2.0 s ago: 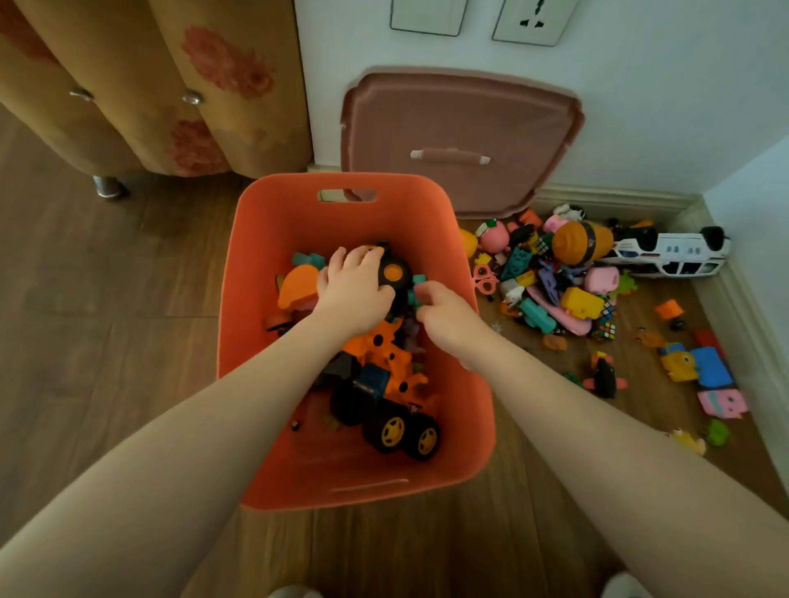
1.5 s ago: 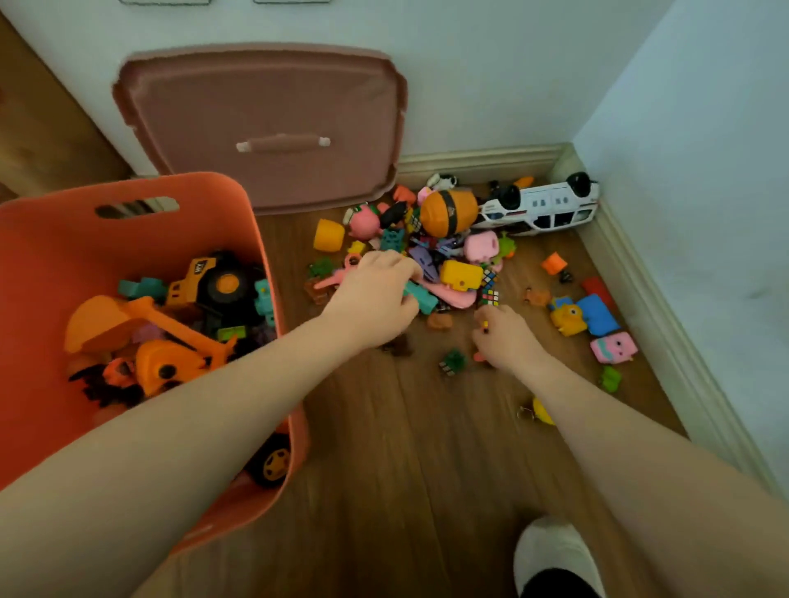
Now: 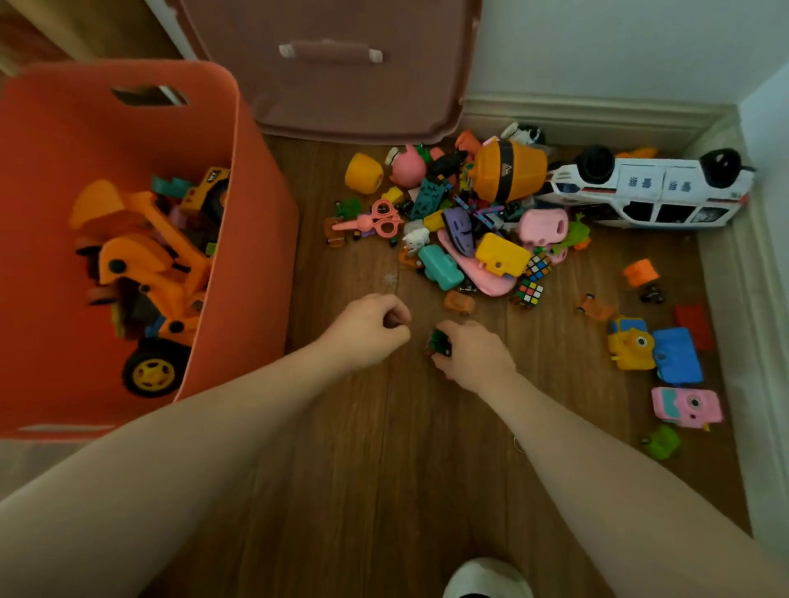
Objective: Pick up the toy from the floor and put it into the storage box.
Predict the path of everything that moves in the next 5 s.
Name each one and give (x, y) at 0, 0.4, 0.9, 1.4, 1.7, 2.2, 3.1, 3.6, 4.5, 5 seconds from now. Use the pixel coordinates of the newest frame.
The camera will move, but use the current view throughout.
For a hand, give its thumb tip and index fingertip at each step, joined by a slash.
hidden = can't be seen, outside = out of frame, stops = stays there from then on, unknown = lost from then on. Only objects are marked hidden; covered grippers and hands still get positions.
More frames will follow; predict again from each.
black and pink toy plane: hidden (329, 241) (232, 222) (232, 222) (232, 222) (232, 222) (232, 222) (232, 222) hidden hidden
mini puzzle cube: (439, 343) (276, 186) (158, 156) hidden hidden hidden hidden hidden hidden hidden
small dark toy: (392, 319) (228, 166) hidden hidden hidden hidden hidden hidden hidden hidden
gray animal figure: (415, 235) (415, 235) (415, 235) (415, 235) hidden hidden (392, 267) (340, 225) (163, 196) (163, 196)
purple and black toys: (460, 229) (460, 229) (460, 229) (460, 229) (460, 229) (467, 252) (479, 293) (423, 252) (263, 236) (173, 226)
left hand: (407, 324)/(413, 315) (225, 104)/(253, 134) (77, 132)/(112, 113) (314, 196)/(337, 172) (414, 251)/(419, 219) (420, 266)/(432, 223) (414, 271)/(412, 263) (353, 179)/(358, 190) (194, 177)/(207, 137) (396, 338)/(403, 316)
right hand: (433, 349)/(434, 324) (263, 195)/(261, 192) (144, 149)/(195, 140) (408, 232)/(391, 232) (492, 270)/(495, 257) (420, 250)/(438, 199) (470, 304)/(470, 276) (411, 203)/(405, 184) (279, 132)/(254, 134) (402, 367)/(402, 354)

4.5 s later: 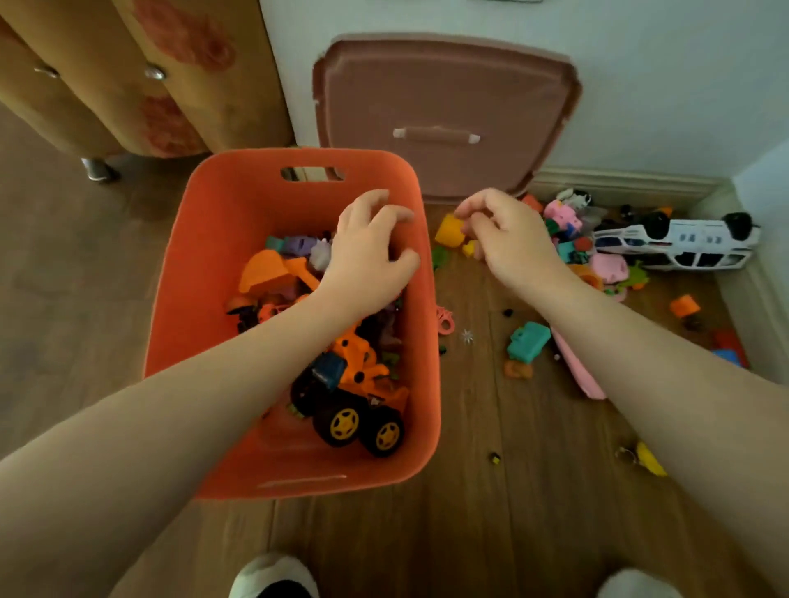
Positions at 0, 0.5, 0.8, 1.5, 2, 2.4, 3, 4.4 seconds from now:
pink toy scissors: (444, 321) (444, 321) (444, 321) (447, 309) (455, 319) (454, 324) (479, 272) hidden
purple and black toys: (429, 292) (351, 288) stops
left hand: (407, 248)/(410, 214) (542, 374)/(533, 354) (474, 368)/(470, 352) (443, 355)/(441, 303) (451, 343)/(440, 297) (452, 347)/(433, 312) (495, 299)/(491, 302) (441, 227)/(457, 191)
right hand: (478, 212)/(454, 213) (531, 399)/(520, 388) (503, 452)/(502, 430) (523, 382)/(517, 384) (523, 317)/(524, 306) (505, 319)/(509, 304) (475, 340)/(469, 334) (480, 214)/(470, 229)

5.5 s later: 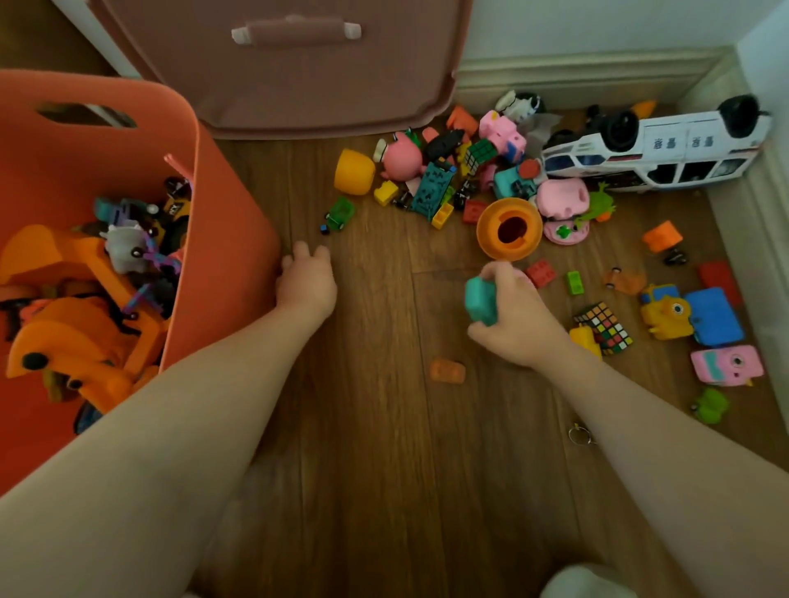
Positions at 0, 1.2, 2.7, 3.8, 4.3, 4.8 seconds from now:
teal toy camera: (481, 300) (484, 350) (165, 225) stops
long pink case: hidden (459, 332) (118, 225) stops
pair of mini puzzle cubes: (604, 328) (604, 328) (604, 328) (604, 328) (588, 321) (588, 319)
red building brick: (540, 274) (540, 274) (540, 274) (540, 274) (545, 271) (499, 290)
translucent orange toy car: (448, 371) (433, 346) hidden hidden hidden hidden
left hand: (320, 278)/(320, 256) (450, 299)/(455, 307) (327, 292)/(357, 279) (421, 352)/(413, 344) (546, 306)/(552, 285) (547, 286)/(584, 264)
right hand: (468, 327)/(476, 275) (440, 342)/(456, 303) (463, 281)/(459, 260) (559, 331)/(549, 324) (579, 331)/(602, 305) (586, 323)/(598, 309)

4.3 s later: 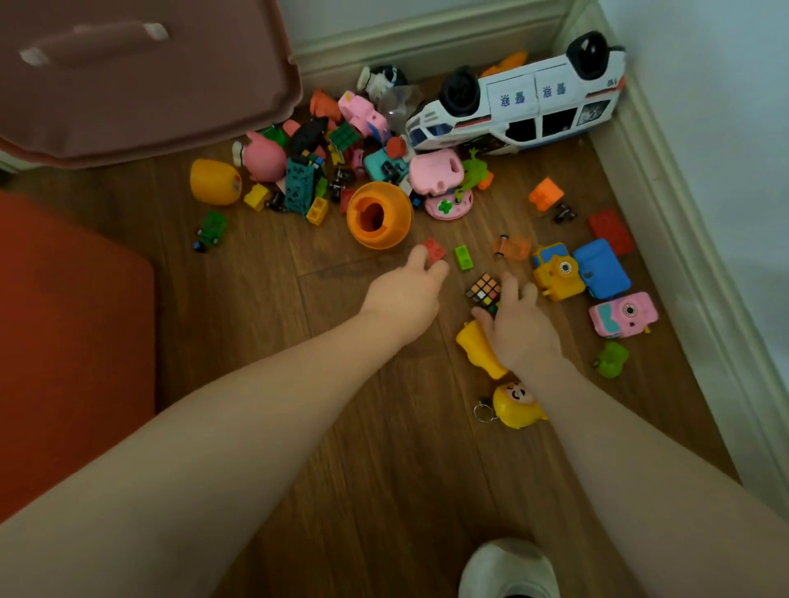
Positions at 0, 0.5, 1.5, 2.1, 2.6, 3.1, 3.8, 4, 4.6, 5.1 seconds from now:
yellow toy camera: (481, 349) (481, 349) (481, 349) (481, 349) (481, 349) (481, 349) (481, 349) (481, 349) (490, 363) (491, 368)
yellow doll keychain: (519, 404) (519, 404) (519, 404) (519, 404) (519, 404) (519, 404) (519, 404) (519, 404) (525, 404) (579, 354)
pair of mini puzzle cubes: (486, 293) (483, 293) (430, 287) (404, 297) (293, 301) (41, 311) outside outside hidden hidden
red building brick: (433, 250) (391, 278) (311, 331) (297, 337) (282, 343) outside hidden hidden hidden hidden
lime green building brick: (464, 256) (464, 256) (464, 256) (464, 256) (376, 307) outside hidden hidden hidden hidden
left hand: (429, 288)/(437, 264) (437, 266)/(473, 237) (331, 347)/(320, 320) (323, 327)/(327, 321) (280, 342)/(288, 339) outside outside (118, 350)/(149, 291) (454, 380)/(477, 328) (462, 380)/(497, 334)
right hand: (476, 306)/(499, 275) (478, 298)/(493, 280) (422, 283)/(400, 270) (389, 299)/(364, 267) (385, 305)/(368, 288) outside outside (201, 198)/(205, 238) (528, 415)/(522, 367) (566, 384)/(578, 340)

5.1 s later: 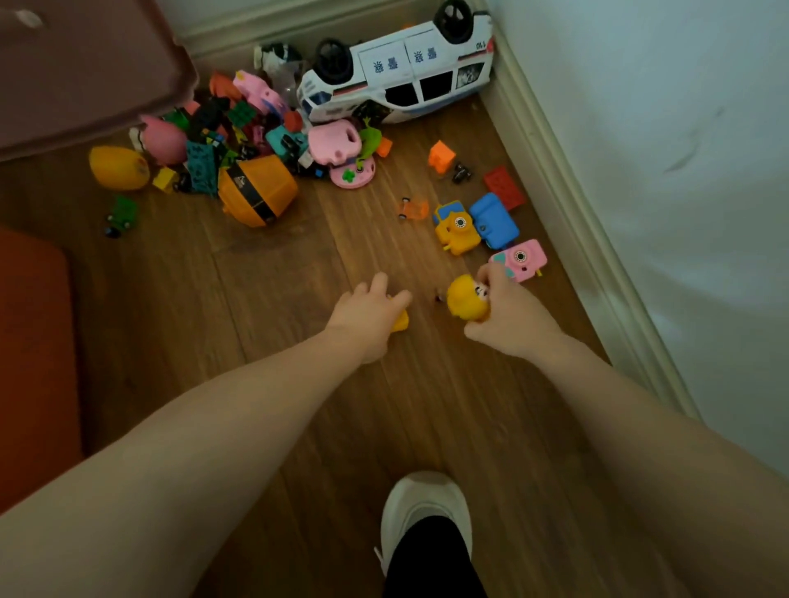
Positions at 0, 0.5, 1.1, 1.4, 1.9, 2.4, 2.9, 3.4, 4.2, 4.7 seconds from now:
yellow toy camera: (399, 321) (433, 312) (415, 275) (433, 303) (314, 297) outside hidden hidden hidden hidden
yellow doll keychain: (470, 297) (554, 297) (499, 303) (499, 296) (409, 270) outside outside stops
translucent lime toy car: (509, 300) (509, 300) (462, 283) (432, 273) (372, 251) outside hidden hidden hidden hidden
round pink pig toy: (163, 141) (163, 141) (163, 141) (163, 141) (163, 141) (163, 141) (163, 141) (163, 141) (163, 141) (143, 138)
left hand: (374, 335)/(406, 290) (436, 310)/(433, 293) (465, 282)/(474, 266) (442, 302)/(437, 287) (335, 250)/(346, 266) outside outside outside (85, 155)/(78, 104) (197, 193)/(188, 117)
right hand: (463, 326)/(472, 286) (521, 285)/(545, 270) (498, 308)/(503, 271) (499, 308)/(508, 272) (358, 257)/(389, 228) outside outside outside (222, 134)/(233, 131) (218, 205)/(185, 132)

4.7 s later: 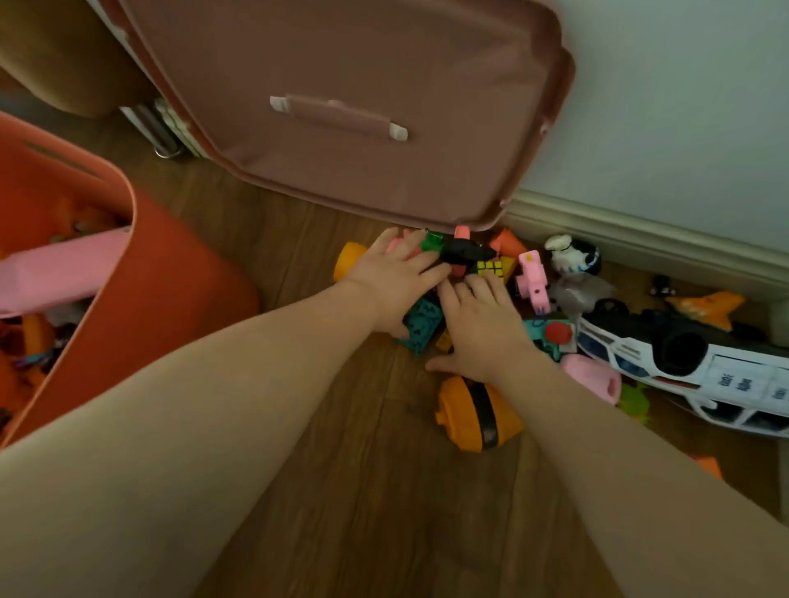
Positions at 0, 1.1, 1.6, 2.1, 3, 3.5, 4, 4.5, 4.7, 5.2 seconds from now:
yellow toy cup: (350, 260) (350, 260) (350, 260) (292, 447) outside hidden hidden hidden hidden hidden
round pink pig toy: (397, 247) (333, 275) (332, 290) (269, 288) (2, 276) (108, 239) (123, 238) stops
translucent green toy truck: hidden (309, 389) (296, 375) hidden hidden hidden hidden hidden hidden hidden
teal toy chassis: (422, 323) (422, 323) (422, 323) (422, 323) (422, 323) (422, 323) (422, 323) (401, 373) (403, 373) (407, 371)
left hand: (410, 330)/(452, 256) (310, 361)/(296, 322) (284, 357)/(292, 351) (308, 467)/(287, 387) outside outside (95, 444)/(174, 393) (222, 465)/(246, 414) (232, 469)/(245, 440) (328, 403)/(327, 389)
right hand: (422, 356)/(440, 268) (338, 325)/(329, 283) (333, 300)/(322, 268) (357, 336)/(355, 312) outside (15, 314)/(22, 276) (342, 351)/(359, 291) (386, 369)/(392, 316) (366, 402)/(371, 330) (392, 378)/(394, 372)

